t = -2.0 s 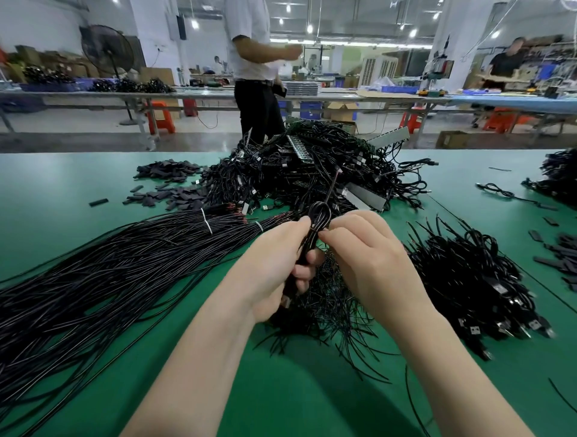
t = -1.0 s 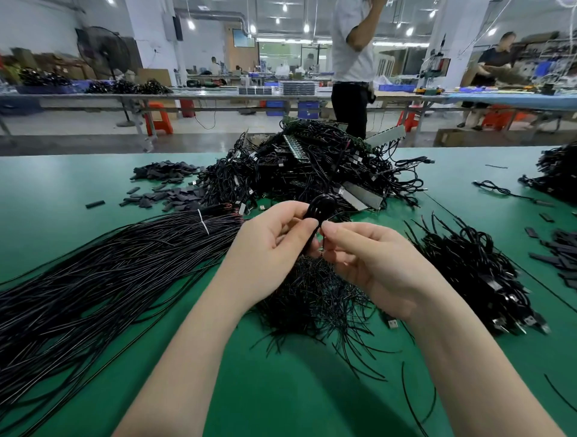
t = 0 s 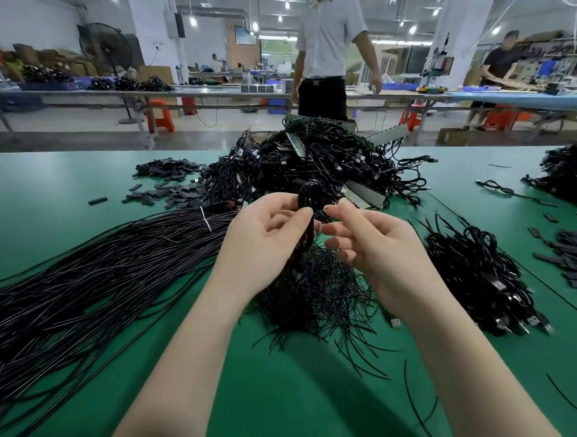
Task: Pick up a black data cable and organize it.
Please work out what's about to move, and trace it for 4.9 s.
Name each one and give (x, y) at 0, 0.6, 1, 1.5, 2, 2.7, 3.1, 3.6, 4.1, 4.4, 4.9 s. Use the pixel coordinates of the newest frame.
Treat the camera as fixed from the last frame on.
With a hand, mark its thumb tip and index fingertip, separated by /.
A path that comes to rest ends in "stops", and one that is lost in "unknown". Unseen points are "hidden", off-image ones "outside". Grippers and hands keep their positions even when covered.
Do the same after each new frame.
black USB data cable: (307, 219) (316, 222) (303, 217) (314, 215) (307, 214) (303, 230) (322, 226) (314, 219) (477, 207) (472, 230) (476, 235)
left hand: (307, 209)/(319, 205) (317, 218)/(329, 217) (307, 209)/(320, 212) (312, 212)/(327, 201) (305, 212)/(311, 203) (305, 220)/(305, 233) (324, 224)/(319, 207) (309, 230)/(317, 225) (295, 225)/(302, 213) (292, 237)/(303, 230) (178, 266)/(169, 267)
right hand: (332, 204)/(320, 217) (319, 225)/(322, 227) (326, 222)/(317, 214) (316, 223)/(315, 230) (321, 213)/(318, 210) (322, 229)/(316, 223) (329, 219)/(322, 214) (313, 220)/(300, 229) (473, 205)/(478, 194) (474, 232)/(478, 231) (464, 228)/(482, 226)

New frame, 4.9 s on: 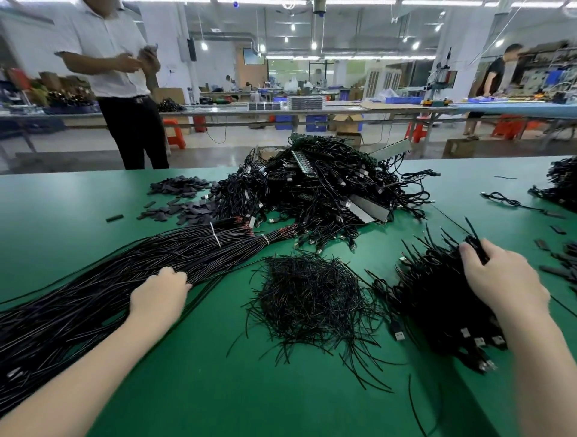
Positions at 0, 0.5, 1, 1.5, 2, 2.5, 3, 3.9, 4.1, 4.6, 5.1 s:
black USB data cable: hidden hidden hidden (195, 190) (223, 229) (464, 206) (406, 373) (277, 256) (274, 260) (288, 290) (277, 255)
left hand: (188, 281)/(180, 282) (190, 283)/(182, 288) (179, 277)/(173, 282) (194, 193)/(192, 197) (219, 244)/(223, 237) (186, 277)/(198, 272) (257, 225)/(251, 217) (271, 206)/(313, 218) (281, 209)/(322, 232) (316, 256)/(324, 314) (277, 201)/(326, 221)
right hand: (463, 243)/(482, 240) (458, 247)/(476, 242) (454, 251)/(477, 241) (463, 220)/(488, 205) (225, 206)/(227, 202) (523, 189)/(531, 199) (403, 312)/(408, 292) (276, 275)/(274, 288) (268, 281)/(261, 297) (317, 263)/(345, 298) (284, 308)/(292, 341)

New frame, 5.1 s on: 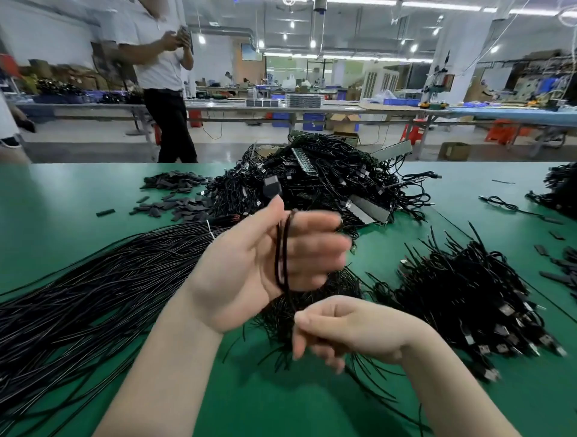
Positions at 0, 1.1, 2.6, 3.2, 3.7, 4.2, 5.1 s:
black USB data cable: (283, 257) (325, 271) (315, 255) (313, 257) (307, 252) (318, 242) (333, 305)
left hand: (286, 198)/(339, 222) (326, 263)/(329, 307) (310, 218)/(322, 249) (318, 220)/(342, 236) (305, 219)/(328, 242) (302, 219)/(331, 223) (342, 305)/(347, 273)
right hand: (288, 313)/(296, 348) (343, 274)/(359, 303) (285, 274)/(296, 266) (300, 259)/(295, 258) (299, 258)/(306, 283) (313, 252)/(318, 277) (332, 305)/(346, 321)

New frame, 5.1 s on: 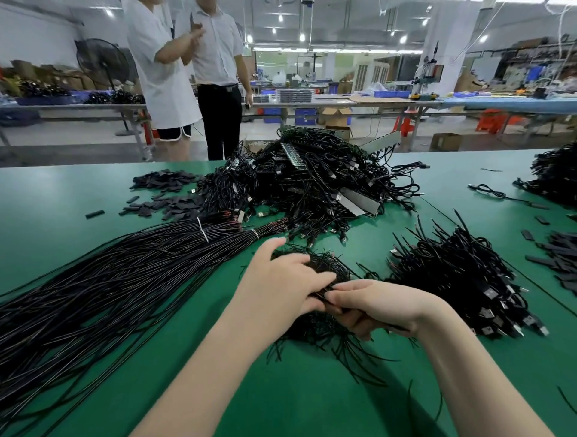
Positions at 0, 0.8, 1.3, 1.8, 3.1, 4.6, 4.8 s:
black USB data cable: (323, 295) (265, 212) (268, 213) (281, 220) (306, 216) (317, 225) (317, 232)
black twist tie: hidden hidden (323, 288) (355, 233) (339, 220) (330, 223) (318, 234)
left hand: (331, 294)/(335, 263) (268, 224)/(272, 233) (266, 216)/(272, 238) (280, 223)/(285, 246) (311, 221)/(319, 244) (319, 229)/(324, 253) (321, 238)/(322, 262)
right hand: (322, 294)/(335, 309) (313, 289)/(320, 275) (325, 281)/(327, 288) (360, 227)/(360, 237) (354, 211)/(350, 223) (335, 221)/(331, 225) (322, 233)/(316, 237)

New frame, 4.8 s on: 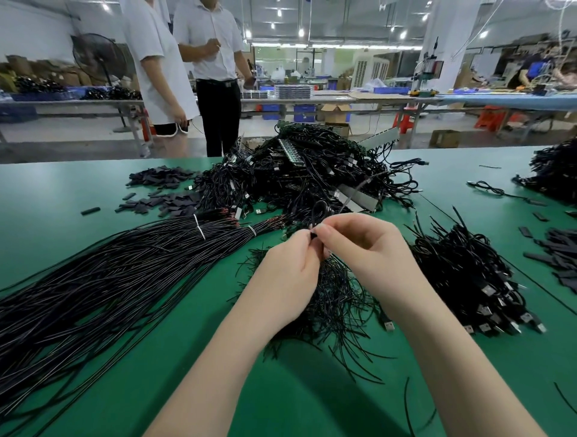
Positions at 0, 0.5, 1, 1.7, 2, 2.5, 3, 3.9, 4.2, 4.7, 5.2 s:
black USB data cable: (314, 230) (311, 225) (312, 222) (288, 204) (319, 242) (368, 313) (312, 225) (311, 217) (307, 220) (308, 219) (312, 212)
black twist tie: (315, 232) (324, 222) (314, 229) (323, 230) (322, 246) (360, 292) (311, 240) (309, 229) (307, 231) (307, 231) (313, 225)
left hand: (317, 235)/(318, 260) (310, 231)/(320, 255) (311, 222)/(304, 253) (286, 209)/(284, 237) (319, 241)/(303, 261) (358, 310)/(335, 329) (302, 222)/(314, 247) (302, 214)/(310, 231) (302, 214)/(306, 227) (302, 212)/(297, 242) (310, 210)/(315, 212)
right hand: (319, 230)/(313, 234) (333, 211)/(326, 218) (317, 228)/(323, 248) (342, 228)/(347, 240) (324, 239)/(330, 249) (361, 282)/(357, 286) (320, 237)/(327, 248) (310, 229)/(309, 231) (311, 231)/(308, 235) (328, 225)/(318, 226) (310, 228)/(303, 237)

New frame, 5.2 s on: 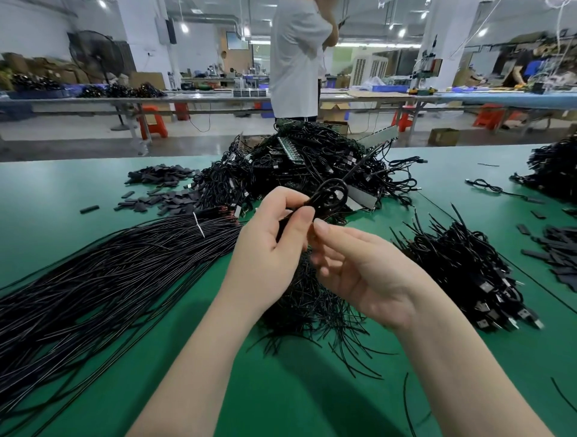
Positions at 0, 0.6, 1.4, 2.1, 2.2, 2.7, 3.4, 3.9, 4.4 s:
black USB data cable: (313, 209) (296, 229) (311, 212) (299, 208) (308, 211) (312, 214) (301, 212) (309, 211) (301, 212)
black twist tie: (314, 222) (302, 231) (316, 221) (309, 213) (315, 216) (317, 220) (309, 218) (315, 220) (311, 214)
left hand: (311, 207)/(316, 209) (298, 218)/(299, 234) (315, 207)/(323, 209) (300, 204)/(303, 209) (307, 209)/(311, 207) (307, 214)/(313, 213) (304, 213)/(307, 206) (307, 214)/(312, 217) (298, 211)/(308, 206)
right hand: (311, 225)/(304, 233) (321, 226)/(316, 237) (320, 222)/(315, 221) (317, 208)/(310, 212) (320, 214)/(307, 224) (312, 224)/(317, 225) (311, 222)/(304, 210) (317, 222)/(316, 226) (312, 211)/(304, 225)

